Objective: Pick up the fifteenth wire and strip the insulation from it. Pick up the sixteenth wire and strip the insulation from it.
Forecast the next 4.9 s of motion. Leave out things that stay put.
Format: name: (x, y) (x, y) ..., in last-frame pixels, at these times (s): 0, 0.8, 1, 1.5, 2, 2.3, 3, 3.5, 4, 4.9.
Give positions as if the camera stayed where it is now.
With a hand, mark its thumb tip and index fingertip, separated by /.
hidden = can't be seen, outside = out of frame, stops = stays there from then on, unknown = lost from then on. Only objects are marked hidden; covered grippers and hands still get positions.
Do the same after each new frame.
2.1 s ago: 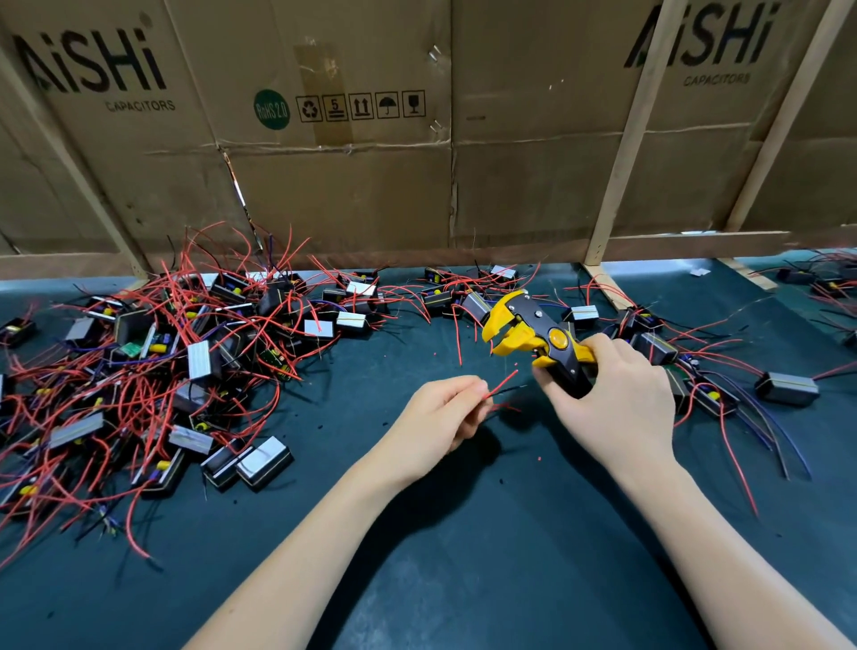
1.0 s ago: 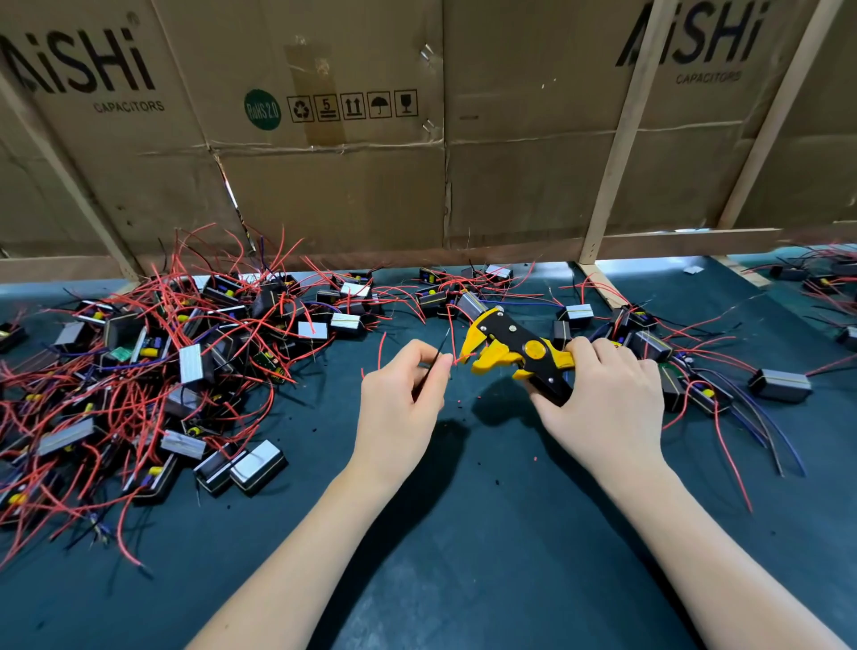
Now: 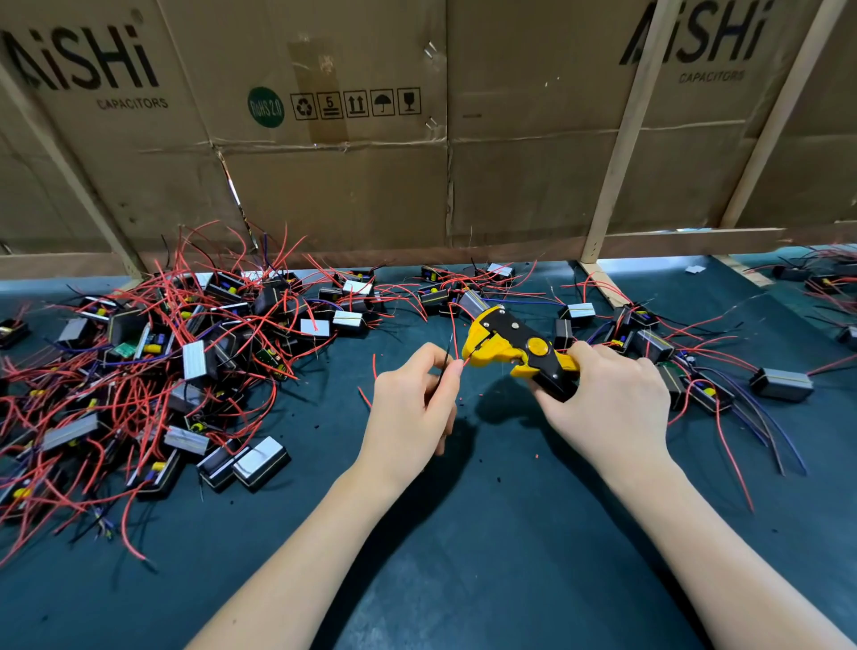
yellow and black wire stripper: (524, 348) (567, 331) (561, 335) (551, 344) stops
small black capacitor with red wires: (428, 395) (390, 434) (422, 353) (436, 326) stops
black box capacitor with red wires: hidden hidden hidden hidden hidden hidden (389, 352) (419, 421) (450, 417) (419, 434)
left hand: (453, 363)/(447, 386) (407, 363)/(388, 401) (415, 345)/(425, 332) (309, 352)/(288, 331) (285, 361)/(287, 356) (262, 316)/(228, 289) (385, 363)/(414, 312) (440, 406)/(430, 384) (413, 348)/(405, 376) (465, 413)/(457, 422)
right hand: (525, 382)/(572, 384) (558, 353)/(606, 367) (552, 358)/(599, 373) (544, 369)/(581, 376) (544, 371)/(579, 373) (546, 371)/(580, 375) (538, 376)/(573, 378) (541, 373)/(576, 375) (543, 371)/(579, 370) (545, 372)/(583, 367)

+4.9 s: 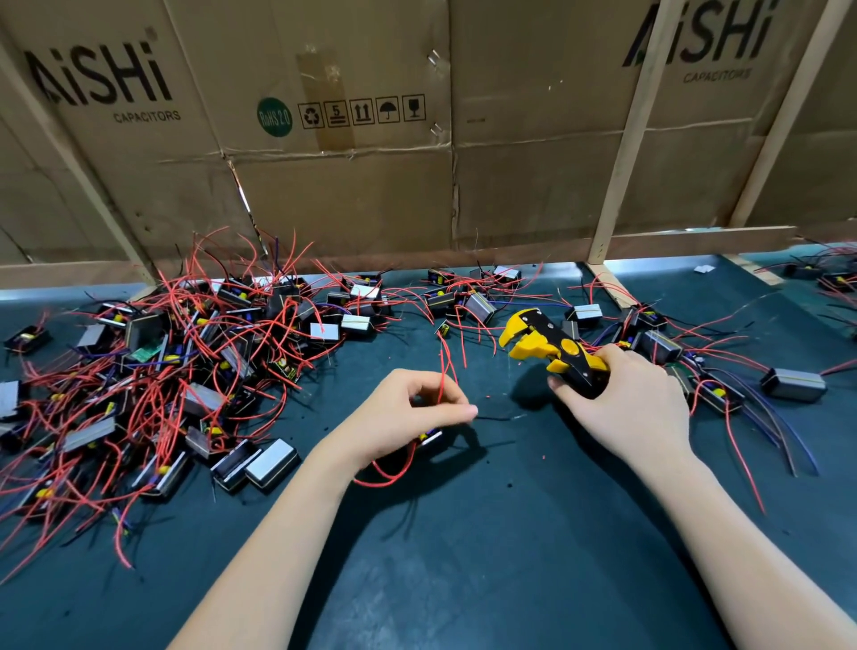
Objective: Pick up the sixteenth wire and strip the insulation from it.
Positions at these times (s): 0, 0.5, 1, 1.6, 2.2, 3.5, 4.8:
yellow and black wire stripper: (554, 350) (530, 363) (530, 366) (525, 369) (518, 363) (514, 374) (515, 370)
black box capacitor with red wires: (426, 436) (410, 448) (407, 451) (417, 444) (422, 451) (419, 460) (417, 460)
left hand: (471, 415)/(464, 423) (478, 391)/(468, 410) (451, 410)/(448, 394) (465, 384)/(470, 404) (460, 381)/(470, 401) (462, 385)/(468, 412) (461, 387)/(466, 415)
right hand: (551, 374)/(590, 368) (543, 396)/(584, 378) (538, 393)/(578, 376) (537, 399)/(575, 378) (531, 396)/(571, 378) (511, 393)/(566, 403) (519, 403)/(568, 398)

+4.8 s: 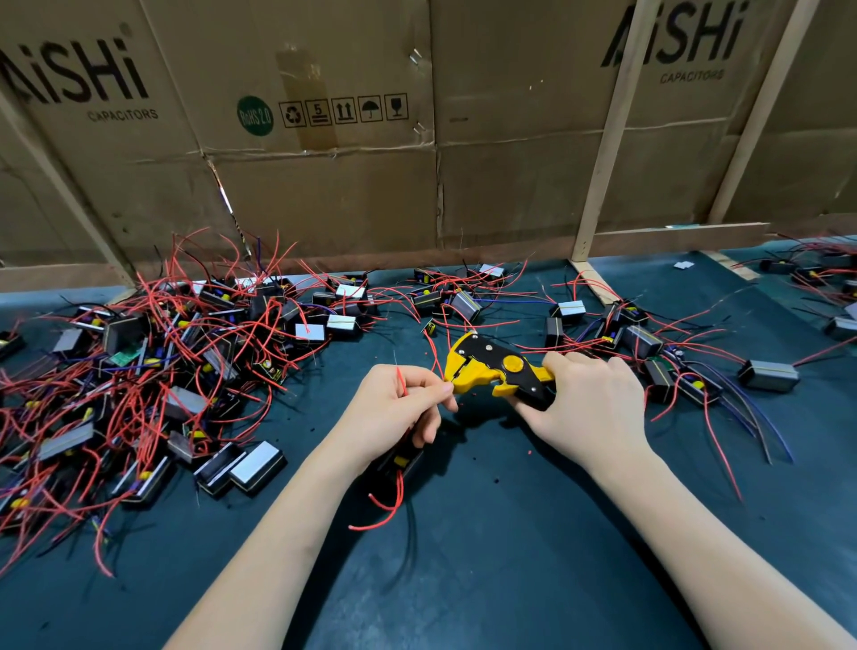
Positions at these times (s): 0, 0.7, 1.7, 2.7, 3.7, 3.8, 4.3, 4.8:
yellow and black wire stripper: (501, 367) (541, 344) (515, 349) (495, 364) stops
black box capacitor with red wires: (403, 458) (409, 479) (426, 462) (403, 454) (398, 459) stops
left hand: (447, 384)/(452, 413) (457, 390)/(452, 419) (454, 394)/(470, 406) (447, 389)/(438, 439) (448, 395)/(419, 433) (447, 395)/(418, 433) (447, 395)/(422, 434) (444, 401)/(426, 434)
right hand: (505, 400)/(552, 394) (535, 366)/(583, 380) (518, 373)/(565, 365) (504, 394)/(545, 370) (505, 397)/(542, 375) stops

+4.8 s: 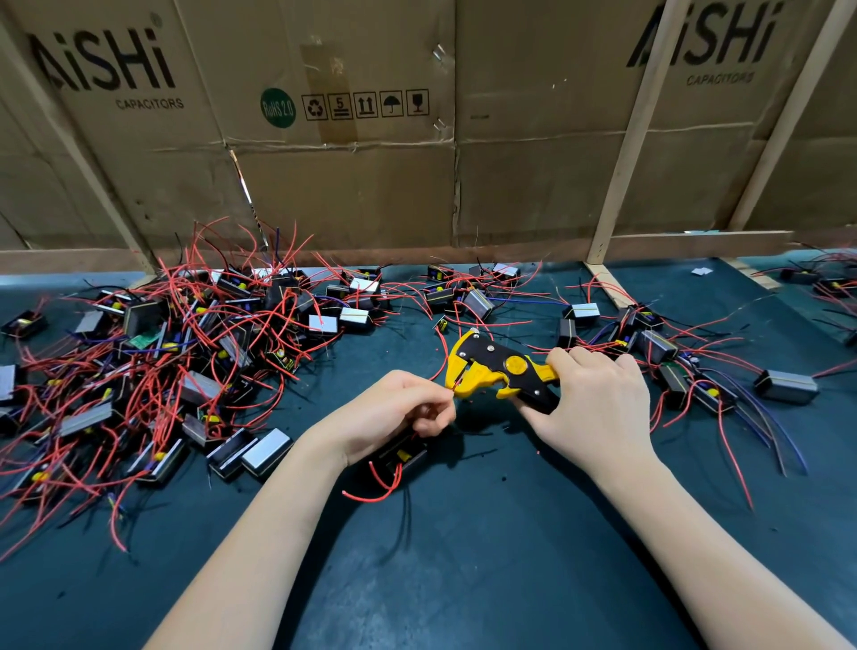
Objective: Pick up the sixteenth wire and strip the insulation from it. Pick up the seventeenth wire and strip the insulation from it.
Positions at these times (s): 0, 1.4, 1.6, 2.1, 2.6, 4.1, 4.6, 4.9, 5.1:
yellow and black wire stripper: (503, 367) (504, 367) (501, 368) (503, 368) (506, 366) (634, 299) (658, 302) (598, 323) (595, 325)
black box capacitor with red wires: (407, 453) (406, 457) (404, 454) (404, 452) (403, 452) (538, 284) (561, 282) stops
left hand: (454, 397)/(436, 429) (449, 400)/(434, 429) (448, 399)/(434, 429) (451, 400)/(436, 429) (449, 398)/(433, 427) (493, 383)/(493, 311) (344, 334)/(353, 317) (317, 371)/(305, 336) (316, 364)/(314, 340)
right hand: (515, 398)/(556, 381) (527, 410)/(564, 407) (523, 409)/(561, 405) (515, 400)/(553, 372) (516, 393)/(555, 369) (612, 316)/(650, 349) (610, 305)/(611, 339) (571, 330)/(563, 358) (567, 333)/(560, 361)

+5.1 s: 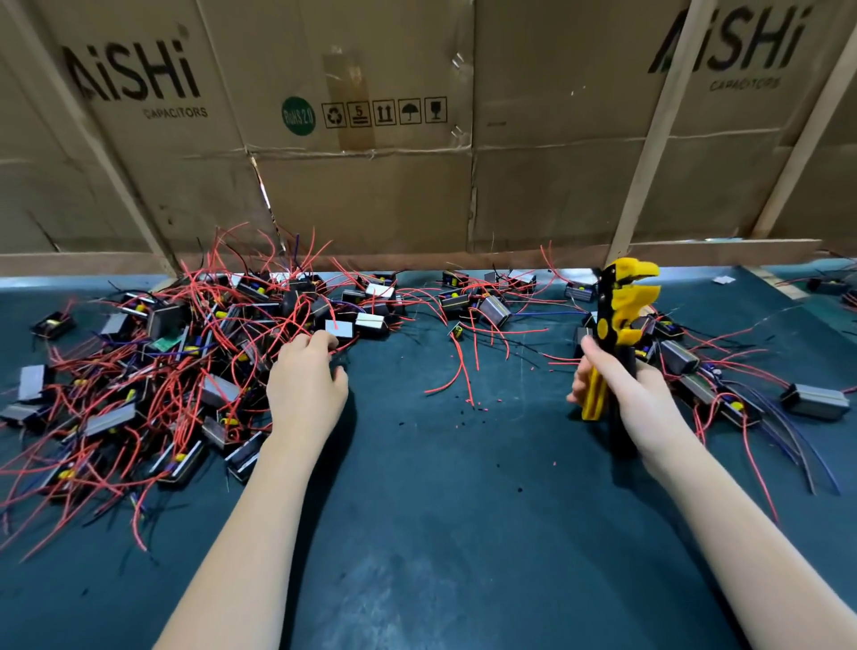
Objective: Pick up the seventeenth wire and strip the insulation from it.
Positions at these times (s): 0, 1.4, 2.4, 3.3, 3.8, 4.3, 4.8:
yellow and black wire stripper: (616, 335) (610, 334) (610, 334) (568, 356) (540, 364) (526, 368) (524, 370)
grey-faced capacitor with thin wires: hidden (342, 344) (415, 389) (430, 412) (443, 423) stops
left hand: (333, 369)/(331, 345) (343, 368)/(338, 349) (435, 380)/(439, 352) (448, 380)/(452, 381) (463, 391)/(469, 393) (471, 392)/(471, 397) (462, 398)/(470, 395)
right hand: (586, 343)/(579, 371) (582, 351)/(573, 371) (572, 362)/(564, 365) (569, 383)/(616, 386) (559, 406)/(600, 384) (547, 408)/(590, 382) (541, 403)/(588, 388)

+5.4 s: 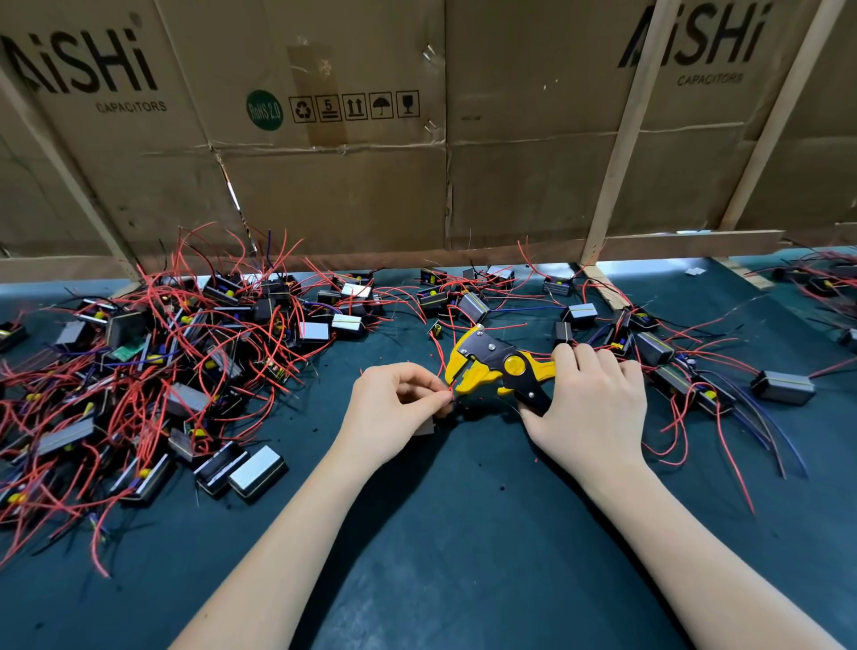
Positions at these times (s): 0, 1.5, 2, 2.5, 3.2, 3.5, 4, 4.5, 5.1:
yellow and black wire stripper: (502, 367) (498, 373) (497, 372) (579, 332) (504, 367) (506, 365) (504, 366) (504, 367) (561, 345)
grey-faced capacitor with thin wires: (423, 425) (421, 429) (421, 423) (425, 435) (426, 444) (426, 444) (422, 447) (417, 448) (399, 451)
left hand: (445, 395)/(446, 400) (444, 399)/(442, 405) (441, 400)/(437, 402) (447, 416)/(445, 420) (454, 397)/(447, 401) (453, 395)/(446, 402) (451, 396)/(447, 401) (451, 399)/(445, 402) (436, 397)/(429, 407)
right hand: (524, 402)/(566, 378) (510, 399)/(549, 396) (512, 397)/(548, 395) (566, 357)/(606, 379) (516, 404)/(557, 377) (515, 402)/(555, 377) (518, 408)/(553, 387) (524, 409)/(561, 404) (555, 367)/(600, 377)

